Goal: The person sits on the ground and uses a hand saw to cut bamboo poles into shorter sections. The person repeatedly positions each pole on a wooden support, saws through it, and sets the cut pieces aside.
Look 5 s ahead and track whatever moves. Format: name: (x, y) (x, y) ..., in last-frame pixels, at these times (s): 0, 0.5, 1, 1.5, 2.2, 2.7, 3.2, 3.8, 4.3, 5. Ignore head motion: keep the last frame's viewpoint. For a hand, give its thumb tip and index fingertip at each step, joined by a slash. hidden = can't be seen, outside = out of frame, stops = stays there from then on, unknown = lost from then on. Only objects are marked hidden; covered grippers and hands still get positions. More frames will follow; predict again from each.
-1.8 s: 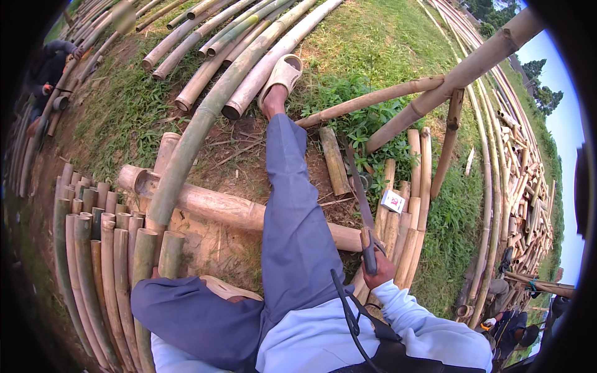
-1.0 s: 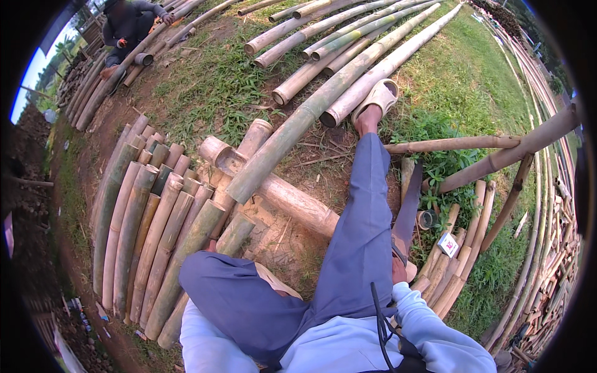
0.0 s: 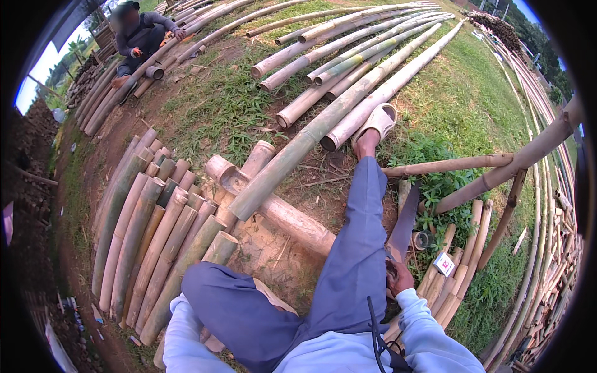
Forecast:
long green bamboo pole: (319, 128) (319, 128) (319, 128) (319, 128) (319, 128) (340, 112) (314, 120) (250, 198) (289, 157) (289, 157)
short thick green bamboo section: (177, 275) (152, 262) (159, 260) (162, 265) (169, 260) stops
thin tan bamboo stick: hidden (198, 341) (198, 341) (198, 341) (198, 341) (198, 341) (198, 341) (198, 341) (214, 338) (168, 296)
left hand: (192, 286)/(189, 276) (172, 257)/(154, 234) (178, 250)/(162, 225) (183, 254)/(164, 227) (231, 166)/(232, 158) (287, 184)/(272, 164) (234, 216)/(220, 191) (165, 327)/(150, 307) (202, 344)/(206, 363) (153, 306)/(159, 308)
right hand: (389, 275)/(392, 260) (403, 263)/(407, 247) (410, 249)/(418, 233) (389, 236)/(395, 217) (344, 259)/(348, 240) (345, 254)/(351, 237) (351, 256)/(355, 238) (314, 243)/(306, 226) (257, 281)/(245, 277) (243, 240)/(217, 234)

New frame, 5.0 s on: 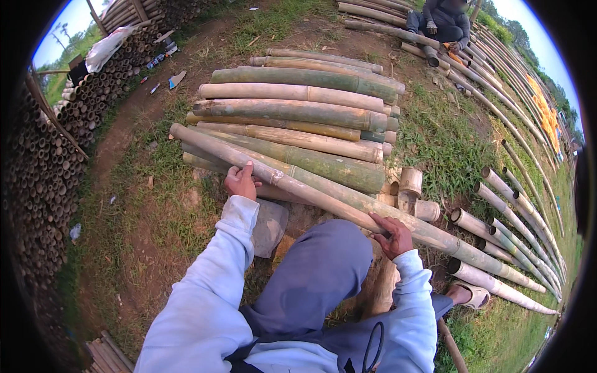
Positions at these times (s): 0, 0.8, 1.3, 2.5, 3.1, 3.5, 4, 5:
hand saw: (414, 352) (414, 352) (414, 352) (394, 355) outside (426, 347) (411, 249) (394, 261)
long green bamboo pole: (378, 209) (378, 209) (378, 209) (378, 209) (378, 209) (378, 209) (378, 209) (440, 234)
thin tan bamboo stick: (278, 178) (290, 174) (305, 179) (356, 199) (357, 197) (330, 188) (332, 189) (327, 184)
left hand: (248, 159)/(246, 165) (340, 200)/(334, 174) (341, 215)/(349, 188) (340, 206)/(353, 178) (338, 202)/(350, 174) (344, 211)/(357, 181) (346, 216)/(357, 189) (344, 216)/(354, 192)
right hand: (373, 238)/(372, 213) (369, 217)/(368, 199) (407, 264)/(422, 249) (354, 349)/(359, 349) outside outside (380, 296)/(386, 295) (363, 322)/(369, 319)

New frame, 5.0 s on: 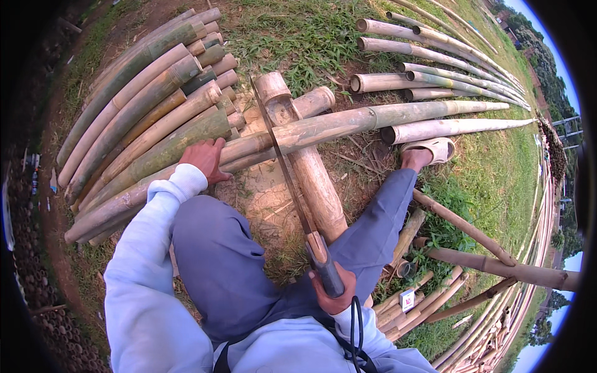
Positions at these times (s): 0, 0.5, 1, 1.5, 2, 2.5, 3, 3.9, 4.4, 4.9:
hand saw: (294, 191) (289, 176) (284, 158) (284, 143) (291, 158) (284, 159) (277, 151) (296, 194) (298, 184) (283, 151)
long green bamboo pole: (322, 129) (322, 127) (323, 127) (326, 129) (326, 130) (311, 134) (309, 131) (330, 126) (338, 124) (315, 128)
thin tan bamboo stick: (163, 179) (163, 177) (165, 177) (166, 176) (166, 177) (162, 209) (129, 248) stops
left hand: (226, 176)/(219, 146) (226, 171)/(219, 142) (229, 174)/(219, 145) (231, 170)/(222, 140) (232, 169)/(225, 136) (199, 186)/(195, 178) (251, 166)/(244, 128) (245, 166)/(241, 136) (241, 162)/(238, 131) (242, 163)/(240, 130)
right hand: (312, 273)/(316, 266) (304, 252)/(307, 246) (297, 224)/(302, 220) (290, 201)/(296, 198) (306, 221)/(309, 217) (299, 217)/(301, 208) (290, 218)/(296, 210) (311, 276)/(315, 264) (301, 262)/(305, 246) (293, 226)/(296, 217)

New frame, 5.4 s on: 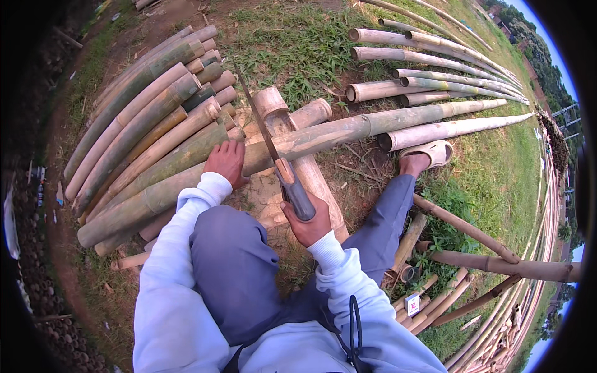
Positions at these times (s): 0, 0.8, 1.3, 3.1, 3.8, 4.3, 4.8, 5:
hand saw: (270, 145) (300, 225) (278, 177) (278, 179) (298, 220) (276, 168) stops
long green bamboo pole: (308, 141) (300, 143) (298, 140) (299, 145) (297, 143) (300, 142) (287, 147) (286, 151)
left hand: (243, 178)/(239, 147) (241, 181)/(235, 153) (240, 173)/(234, 146) (242, 178)/(235, 150) (240, 172)/(234, 143) (242, 174)/(235, 146) (245, 183)/(237, 155) (248, 185)/(239, 160)
right hand: (285, 209)/(289, 205) (328, 312)/(329, 299) (292, 243)/(297, 236) (297, 246)/(302, 239) (317, 287)/(321, 282) (287, 230)/(293, 221) (296, 234)/(299, 227) (302, 237)/(307, 235)

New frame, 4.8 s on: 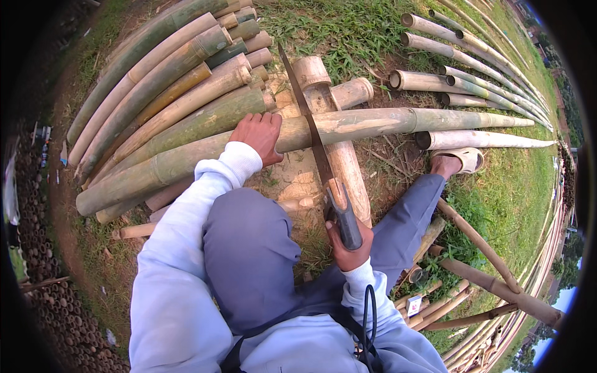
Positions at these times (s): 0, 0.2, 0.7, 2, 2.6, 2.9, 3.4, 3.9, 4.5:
long green bamboo pole: (336, 127) (336, 132) (256, 141) (256, 141) (256, 141) (256, 141) (256, 141) (256, 141) (332, 130)
short thick green bamboo section: (182, 131) (182, 131) (166, 139) (191, 139) (168, 102) (152, 47) (143, 28) (137, 40) (137, 40)
left hand: (275, 156)/(271, 123) (279, 159)/(273, 130) (266, 111)/(259, 86) (81, 187)/(100, 189) (62, 174)/(77, 176) (38, 140)/(45, 138) (125, 188)/(113, 158) (152, 183)/(154, 181) (185, 177)/(170, 145)
right hand: (330, 225)/(333, 218) (336, 231)/(342, 229) (329, 228)/(336, 215) (257, 95)/(291, 84) (265, 27)/(274, 30) outside outside outside (356, 235)/(367, 202)

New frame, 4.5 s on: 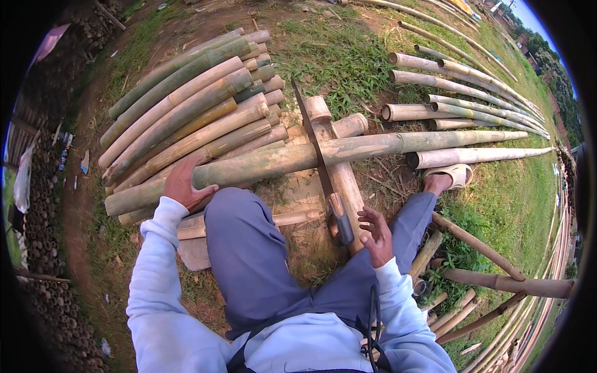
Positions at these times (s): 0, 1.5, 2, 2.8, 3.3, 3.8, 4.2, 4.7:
hand saw: (323, 170) (322, 153) (333, 197) (318, 159) (338, 214) (337, 207) (322, 153) (334, 205)
left hand: (213, 187)/(202, 160) (204, 191)/(201, 163) (202, 197)/(199, 168) (202, 201)/(199, 170) (199, 196)/(197, 167) stops
right hand: (355, 232)/(363, 207) (329, 209)/(333, 210) (347, 265)/(349, 252) (322, 215)/(326, 210) (356, 296)/(361, 292) (343, 270)/(348, 267) (327, 206)/(333, 210) (344, 261)/(346, 256)

